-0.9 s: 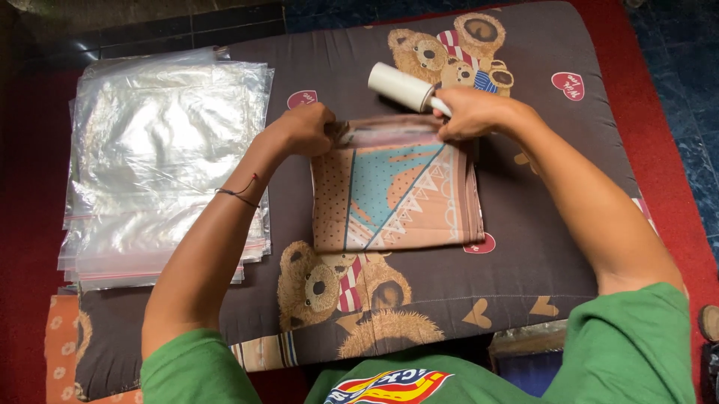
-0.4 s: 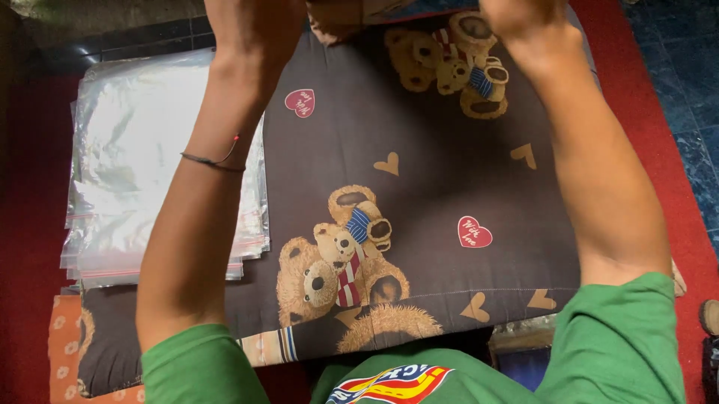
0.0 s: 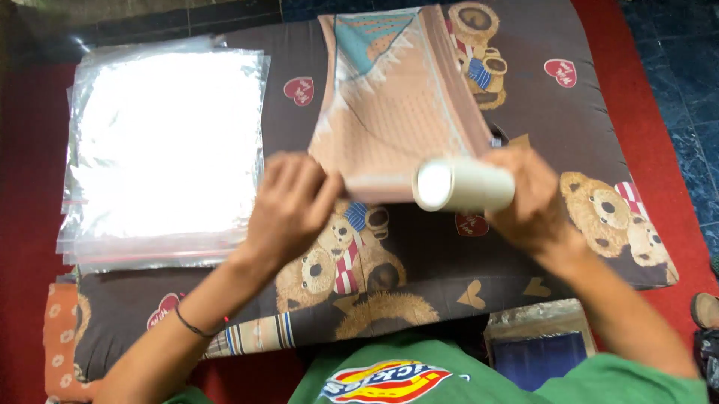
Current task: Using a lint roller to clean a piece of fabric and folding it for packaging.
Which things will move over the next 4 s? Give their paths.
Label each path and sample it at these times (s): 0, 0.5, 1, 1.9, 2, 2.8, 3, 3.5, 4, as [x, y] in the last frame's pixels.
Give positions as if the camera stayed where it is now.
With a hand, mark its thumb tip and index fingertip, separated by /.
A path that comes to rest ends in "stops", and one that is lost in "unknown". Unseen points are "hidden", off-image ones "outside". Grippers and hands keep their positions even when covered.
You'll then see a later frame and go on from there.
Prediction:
peach and teal patterned fabric: [393, 110] [390, 104] [367, 7] [391, 155] [391, 155] [392, 149] [388, 144] stops
white lint roller: [466, 186] [444, 76] [449, 123] [456, 206] [459, 207] [472, 205] [478, 199] [479, 185] [491, 183]
left hand: [329, 179]/[332, 181] [343, 164]/[345, 155] [321, 97]/[320, 96] [335, 258]/[344, 248] [338, 262]/[343, 251] [379, 224]/[381, 188] [386, 225]/[386, 185] [391, 227]/[390, 184] [400, 229]/[403, 186]
right hand: [493, 174]/[482, 162] [474, 135]/[470, 109] [568, 40]/outside [466, 246]/[475, 228] [466, 247]/[476, 232] [454, 247]/[486, 244] [463, 242]/[488, 242] [460, 231]/[494, 220] [468, 232]/[490, 226]

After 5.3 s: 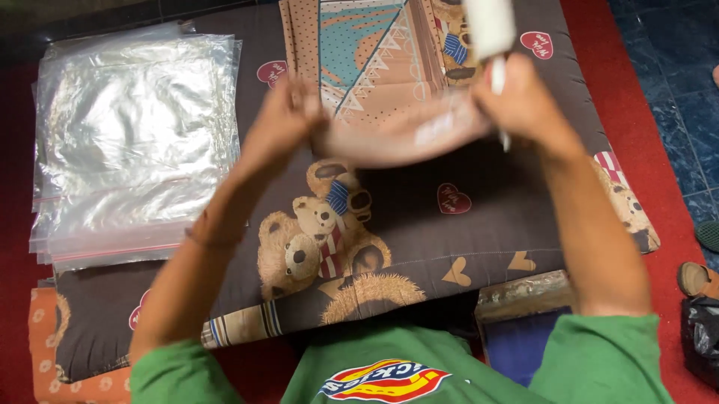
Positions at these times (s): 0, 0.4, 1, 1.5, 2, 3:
peach and teal patterned fabric: [376, 88] [411, 42] [380, 124] [377, 124] [378, 128] [382, 132]
white lint roller: [492, 31] [609, 18] [469, 161] [465, 160] [473, 162] [412, 243]
right hand: [482, 89]/[490, 90] [527, 53]/[566, 46] [464, 207]/[478, 196] [462, 207]/[477, 198] [465, 207]/[482, 197] [435, 282]/[437, 272]

